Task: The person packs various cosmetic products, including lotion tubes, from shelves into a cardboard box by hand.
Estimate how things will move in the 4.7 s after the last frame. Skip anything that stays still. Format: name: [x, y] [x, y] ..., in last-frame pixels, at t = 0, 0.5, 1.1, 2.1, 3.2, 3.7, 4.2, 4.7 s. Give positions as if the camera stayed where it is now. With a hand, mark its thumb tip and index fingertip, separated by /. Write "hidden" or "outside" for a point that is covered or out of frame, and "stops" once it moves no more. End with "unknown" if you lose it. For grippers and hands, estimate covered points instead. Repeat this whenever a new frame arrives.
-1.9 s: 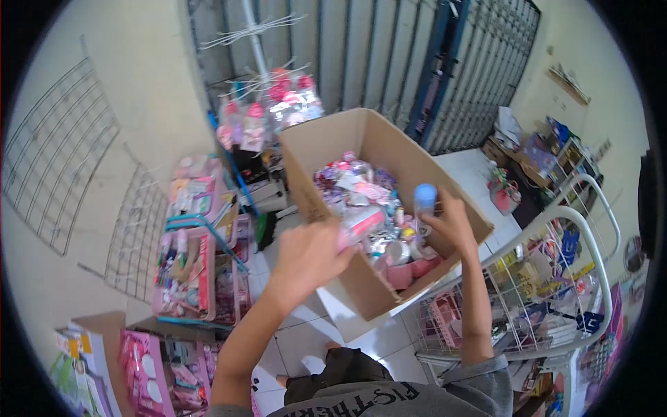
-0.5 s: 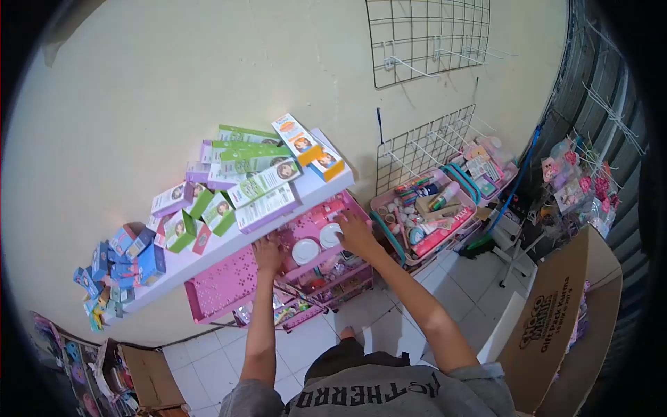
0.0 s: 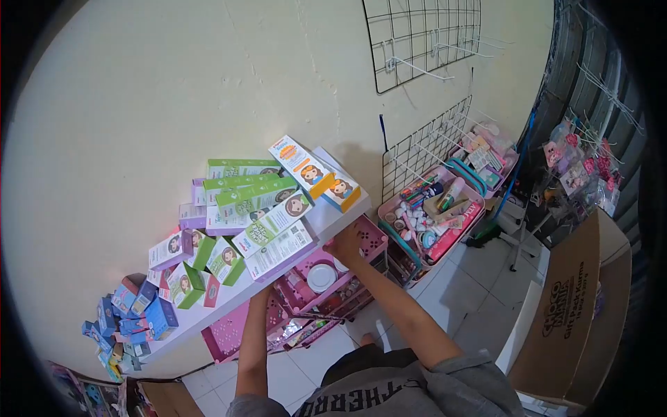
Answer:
large coral pink bottle: hidden [427, 274] [578, 382] hidden hidden [572, 388] [572, 388] hidden
small pale pink bottle: hidden [355, 288] [599, 348] hidden hidden hidden hidden hidden
slim pink labelled bottle: [295, 280] [295, 280] [295, 280] [295, 280] [386, 272] [588, 366] [588, 372] hidden
pink round-capped bottle: hidden hidden hidden hidden [470, 268] hidden [597, 367] hidden
left hand: [276, 266]/[269, 252] [339, 302]/[329, 288] [585, 371]/[588, 362] [341, 293]/[333, 285] [371, 287]/[363, 287] [590, 356]/[593, 345] [589, 366]/[597, 356] [350, 297]/[339, 286]
right hand: [325, 249]/[347, 218] [417, 299]/[450, 243] [572, 389]/[593, 361] [437, 317]/[432, 301] [462, 280]/[474, 262] [583, 374]/[592, 362] [595, 364]/[597, 354] [447, 335]/[441, 323]

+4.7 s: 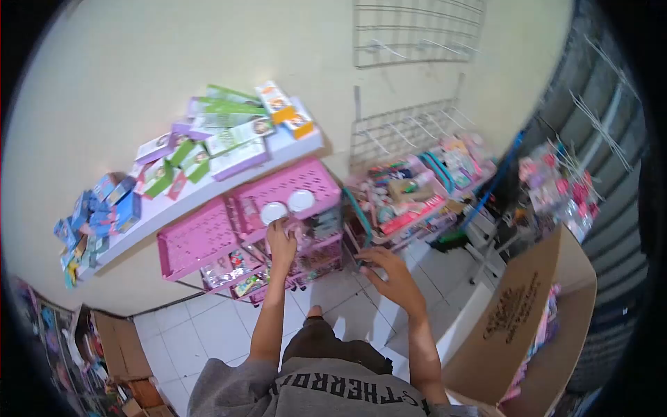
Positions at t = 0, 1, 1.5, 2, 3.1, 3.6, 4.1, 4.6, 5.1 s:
white-lidded jar: [274, 214] [305, 192] [556, 385] [550, 390] [550, 390] [550, 390] [550, 390] hidden hidden
white-lidded jar: [301, 201] [345, 185] [530, 394] hidden hidden hidden hidden hidden hidden
long pink cosmetic pack: hidden hidden hidden hidden hidden [548, 345] [534, 385] hidden hidden
orange, white and blue carton: [275, 101] [275, 101] [275, 101] [275, 101] [275, 101] [274, 99] [274, 97] [273, 95] [266, 81]
left hand: [291, 231]/[284, 217] [315, 201]/[299, 185] [522, 399]/[551, 372] [529, 383]/[541, 374] [222, 143]/[219, 130] [293, 92]/[294, 86] [291, 105]/[290, 96] [297, 109]/[283, 95] [277, 93]/[273, 87]
right hand: [365, 272]/[360, 257] [335, 195]/[354, 166] [520, 397]/[542, 386] [521, 392]/[542, 380] [315, 185]/[322, 182] [529, 368]/[548, 360] [547, 386]/[558, 379] [302, 153]/[313, 119] [309, 131]/[317, 109]

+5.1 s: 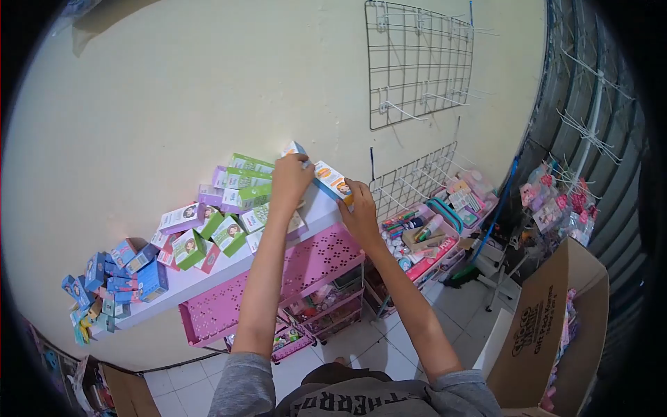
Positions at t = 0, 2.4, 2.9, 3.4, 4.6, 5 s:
orange, white and blue carton: [332, 181] hidden hidden hidden [554, 384] [554, 384]
green and white carton: [255, 192] hidden [263, 192] [264, 170] [402, 261] [584, 375]
green and white carton: [256, 217] [256, 217] [262, 202] [266, 200] [279, 202] [567, 343]

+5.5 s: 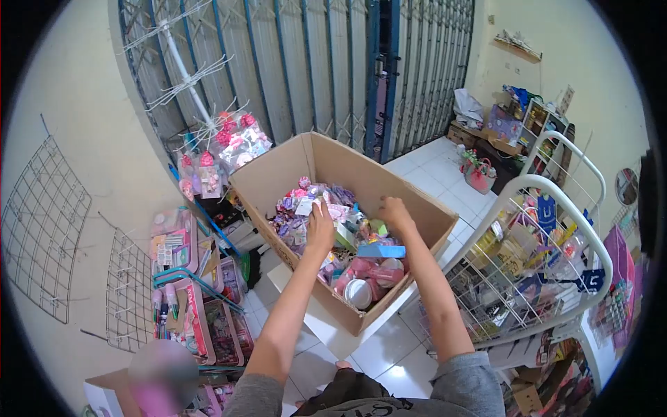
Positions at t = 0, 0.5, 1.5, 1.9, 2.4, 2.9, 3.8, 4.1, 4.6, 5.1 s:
purple and white carton: outside outside outside [149, 374] [373, 228] [353, 229] hidden hidden hidden hidden
left hand: [332, 229]/[322, 205] [136, 355]/[123, 348] unknown
right hand: [381, 211]/[380, 204] [198, 348]/[189, 336] outside/[98, 415] [163, 381]/[138, 361] [377, 244]/[387, 230] [399, 233]/[400, 218] unknown

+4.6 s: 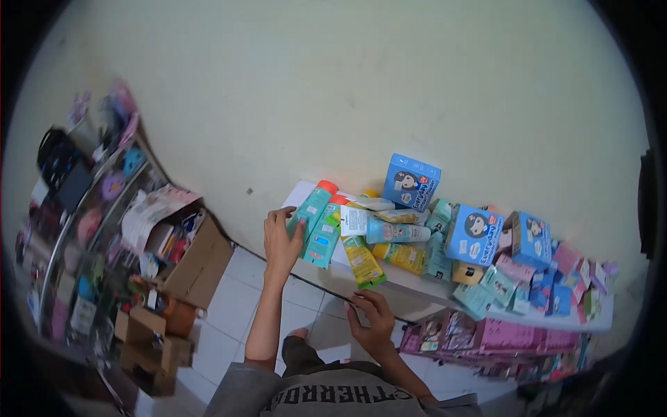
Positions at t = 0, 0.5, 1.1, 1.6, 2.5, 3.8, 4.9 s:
blue box with cartoon face: [411, 182] [411, 182] [414, 184] [424, 191] outside hidden hidden
left hand: [300, 223]/[293, 210] [326, 201]/[328, 183] [385, 200]/[394, 164] [404, 191]/[418, 165] unknown
right hand: [348, 306]/[349, 296] [352, 289]/[375, 287] [392, 282]/[418, 286] [448, 240]/[500, 232] unknown

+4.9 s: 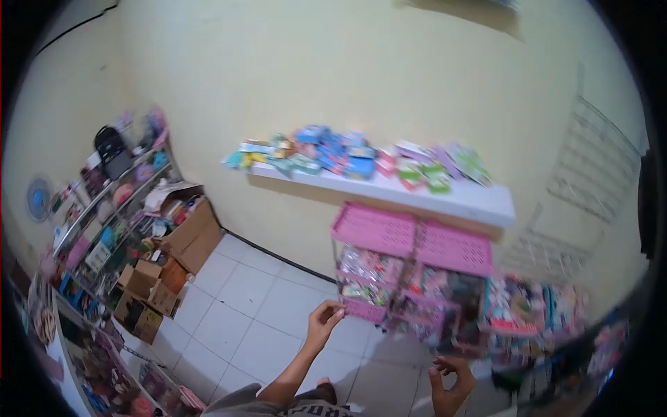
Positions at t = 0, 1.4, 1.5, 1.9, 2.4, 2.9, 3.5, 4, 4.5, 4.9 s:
white tube with teal cap: hidden [254, 140] [254, 140] [257, 140] [247, 129] [251, 183] [284, 332] outside hidden hidden
white and yellow tube: [263, 142] [263, 142] [263, 142] [263, 141] [254, 134] [233, 191] [243, 358] outside hidden hidden
left hand: [344, 313]/[345, 308] [233, 140]/[233, 132] [242, 141]/[245, 132] [250, 145]/[255, 140] [239, 135]/[243, 128] [245, 182]/[249, 175] [284, 317]/[292, 321] outside unknown
right hand: [437, 366]/[444, 361] [251, 145]/[253, 139] [252, 143]/[255, 135] [255, 145]/[257, 140] [247, 138]/[247, 133] [219, 196]/[222, 191] [230, 348]/[228, 349] outside unknown

